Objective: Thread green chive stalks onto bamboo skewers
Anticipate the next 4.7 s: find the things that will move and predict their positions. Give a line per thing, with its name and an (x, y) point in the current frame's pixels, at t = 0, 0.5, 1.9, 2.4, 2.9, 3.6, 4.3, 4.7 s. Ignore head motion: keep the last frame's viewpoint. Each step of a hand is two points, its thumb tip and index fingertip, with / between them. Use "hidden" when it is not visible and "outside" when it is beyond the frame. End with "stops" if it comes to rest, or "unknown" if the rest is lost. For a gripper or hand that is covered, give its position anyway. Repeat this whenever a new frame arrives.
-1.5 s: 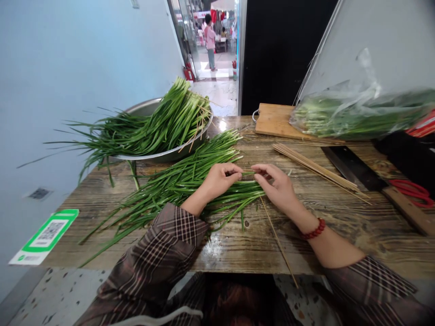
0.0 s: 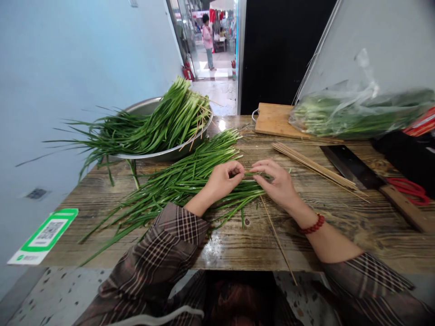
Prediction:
green chive stalk: hidden hidden (238, 165) (242, 169) (243, 168) (246, 172) hidden hidden
left hand: (244, 176)/(244, 178) (243, 176)/(243, 178) (236, 168)/(237, 169) (241, 170)/(243, 171) (243, 171)/(245, 172) (245, 172)/(247, 175) (224, 160)/(229, 159) (223, 167)/(227, 164)
right hand: (256, 176)/(250, 174) (259, 173)/(256, 176) (254, 183)/(254, 179) (252, 178)/(247, 175) (253, 178)/(246, 175) (253, 178)/(250, 163) (251, 180)/(251, 174) (251, 185)/(250, 180)

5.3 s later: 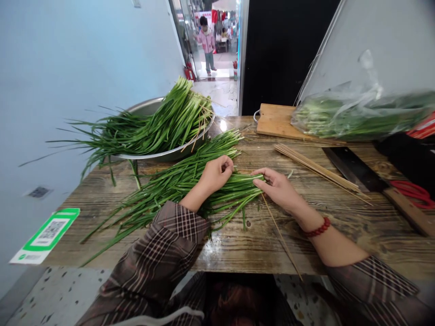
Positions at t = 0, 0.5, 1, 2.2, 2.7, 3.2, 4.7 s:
green chive stalk: (234, 168) (237, 173) (245, 170) (245, 172) hidden hidden hidden
left hand: (231, 168)/(234, 170) (235, 173)/(236, 175) (243, 171)/(247, 169) (244, 174)/(247, 176) (231, 163)/(236, 162) (226, 167)/(227, 166) (230, 170)/(233, 165)
right hand: (254, 182)/(252, 177) (253, 181)/(250, 178) (255, 180)/(249, 175) (254, 182)/(251, 168) (253, 182)/(254, 176) stops

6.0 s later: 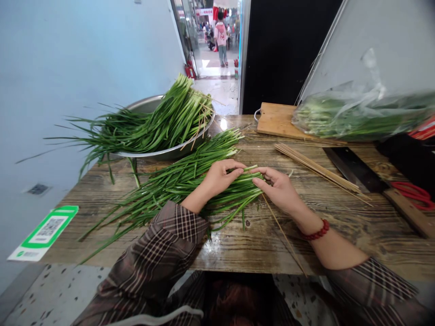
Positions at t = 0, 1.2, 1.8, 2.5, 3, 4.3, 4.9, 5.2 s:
bamboo skewer threaded with chives: (273, 216) (275, 215) (278, 216) (269, 192) (272, 201) (280, 217) (287, 220) (286, 220)
left hand: (244, 171)/(249, 171) (244, 174)/(247, 176) (252, 178)/(255, 177) (237, 160)/(233, 170) (247, 167)/(237, 179) (248, 182)/(245, 184) (214, 171)/(213, 173) (211, 172)/(212, 173)
right hand: (254, 180)/(249, 175) (254, 181)/(252, 165) (254, 180)/(253, 173) (256, 183)/(252, 187) (255, 182)/(257, 194) (259, 169)/(261, 177) (260, 179)/(261, 184) (259, 180)/(261, 185)

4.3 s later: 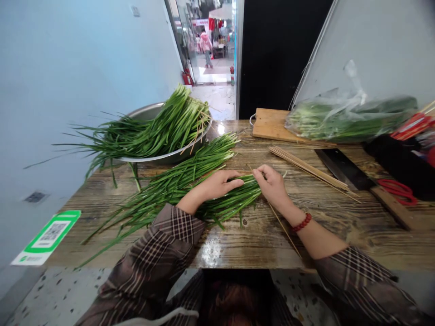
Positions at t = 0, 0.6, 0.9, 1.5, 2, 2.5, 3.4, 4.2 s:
green chive stalk: hidden (215, 171) (216, 169) (240, 154) (245, 170) stops
left hand: (245, 183)/(242, 185) (212, 174)/(212, 176) (210, 175)/(211, 176) (235, 160)/(240, 156) (244, 172)/(247, 170) (244, 174)/(246, 173) (244, 173)/(246, 173) (244, 175)/(246, 178)
right hand: (255, 171)/(256, 177) (255, 179)/(257, 184) (255, 181)/(257, 185) (255, 180)/(252, 182) (255, 177)/(249, 174) (255, 178)/(247, 174) (254, 179)/(245, 174) (254, 179)/(251, 164)

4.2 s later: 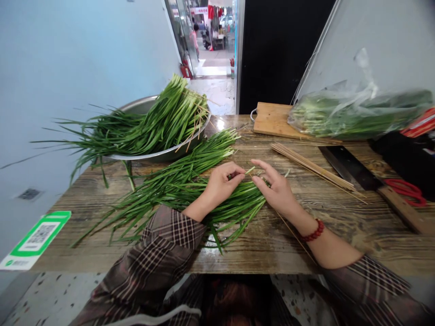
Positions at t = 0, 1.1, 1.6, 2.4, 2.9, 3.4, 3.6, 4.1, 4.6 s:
green chive stalk: hidden (223, 162) (241, 170) (242, 170) (244, 170) (248, 177) (247, 178) hidden hidden
green chive stalk: hidden hidden hidden hidden hidden hidden hidden (224, 165) (234, 166)
left hand: (244, 175)/(246, 177) (218, 165)/(220, 165) (239, 170)/(243, 170) (240, 172)/(243, 172) (242, 174)/(245, 174) (245, 178)/(250, 181) (239, 172)/(243, 174) (223, 169)/(223, 168) (230, 166)/(234, 164)
right hand: (254, 179)/(251, 163) (254, 178)/(254, 179) (254, 178)/(247, 173) (254, 179)/(246, 173) (254, 178)/(251, 162) (254, 178)/(251, 174) (254, 178)/(253, 176) (254, 178)/(253, 177) (254, 178)/(249, 175)

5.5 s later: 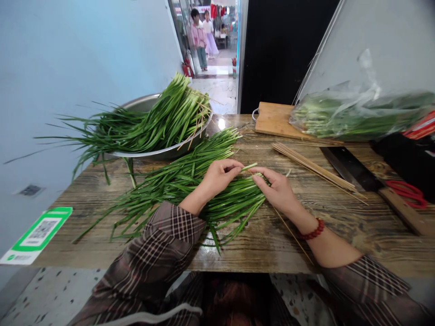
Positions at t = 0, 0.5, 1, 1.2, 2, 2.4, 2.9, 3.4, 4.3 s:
green chive stalk: hidden hidden hidden hidden (222, 164) (225, 165) (240, 167) (243, 168) (245, 169)
left hand: (242, 168)/(245, 170) (242, 170)/(246, 172) (242, 173)/(247, 175) (246, 176)/(251, 180) (221, 168)/(221, 167) (221, 167)/(223, 169) (239, 169)/(242, 167) (241, 169)/(243, 170) (243, 171)/(247, 172)
right hand: (255, 178)/(247, 173) (256, 176)/(249, 173) (255, 177)/(251, 164) (254, 176)/(254, 173) (254, 177)/(254, 173) (254, 177)/(255, 173) (255, 177)/(250, 172) (254, 177)/(249, 172) (254, 177)/(252, 165)

